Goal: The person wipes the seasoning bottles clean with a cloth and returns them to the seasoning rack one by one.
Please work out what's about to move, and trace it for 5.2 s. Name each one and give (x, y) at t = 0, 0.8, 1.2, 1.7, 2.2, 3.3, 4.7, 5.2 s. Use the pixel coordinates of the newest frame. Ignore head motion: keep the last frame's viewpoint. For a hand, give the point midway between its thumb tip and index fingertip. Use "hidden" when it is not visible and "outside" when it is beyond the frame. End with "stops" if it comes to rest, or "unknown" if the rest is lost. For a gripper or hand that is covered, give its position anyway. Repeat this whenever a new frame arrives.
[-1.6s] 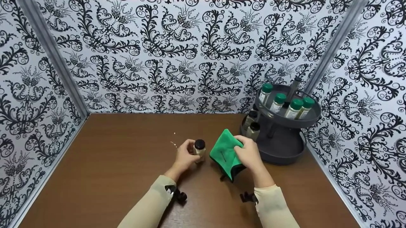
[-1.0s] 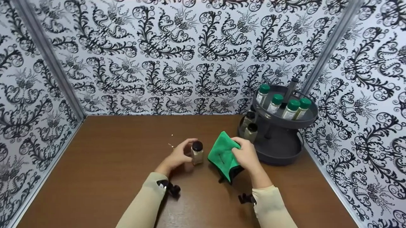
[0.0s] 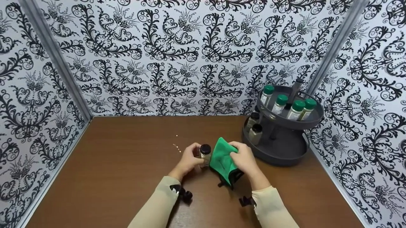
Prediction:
black-capped seasoning bottle: (205, 156) (208, 146) (210, 145) (212, 145) (213, 147) (210, 145) (214, 148) (211, 146)
green cloth with black trim: (224, 161) (215, 163) (212, 167) (218, 159) (222, 150) (220, 153) (225, 149) (221, 153)
left hand: (206, 158) (210, 148) (212, 148) (214, 148) (214, 150) (211, 148) (215, 151) (213, 148)
right hand: (231, 150) (221, 149) (219, 151) (222, 150) (226, 145) stops

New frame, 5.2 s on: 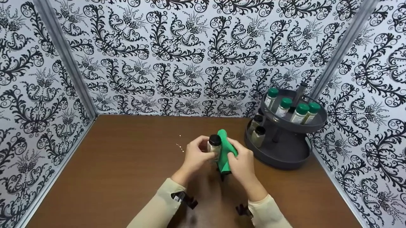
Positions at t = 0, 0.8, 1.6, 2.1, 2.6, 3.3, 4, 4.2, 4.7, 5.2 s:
black-capped seasoning bottle: (214, 146) (206, 137) (205, 138) (206, 140) (208, 141) (206, 140) (209, 142) stops
green cloth with black trim: (225, 153) (209, 166) (211, 166) (214, 164) (220, 162) (220, 165) (212, 169) (223, 156) stops
left hand: (216, 149) (209, 139) (206, 140) (207, 142) (209, 145) stops
right hand: (228, 147) (218, 154) (221, 153) (223, 153) (228, 151) (225, 154) (224, 156) (228, 149) stops

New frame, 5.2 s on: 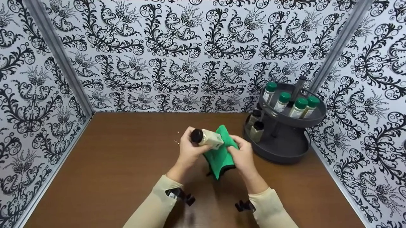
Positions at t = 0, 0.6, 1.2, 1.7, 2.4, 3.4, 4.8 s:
black-capped seasoning bottle: (207, 138) (207, 139) (204, 136) (201, 136) (212, 143) (254, 131) (268, 142)
green cloth with black trim: (221, 154) (214, 162) (210, 161) (218, 171) (225, 186) stops
left hand: (207, 143) (208, 143) (204, 140) (201, 140) (212, 147) (253, 133) (269, 141)
right hand: (226, 147) (223, 150) (219, 152) (229, 168) (242, 179) (277, 159) (274, 158)

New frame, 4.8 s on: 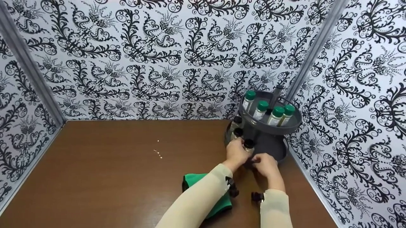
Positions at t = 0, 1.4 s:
left hand: (249, 148) (169, 153)

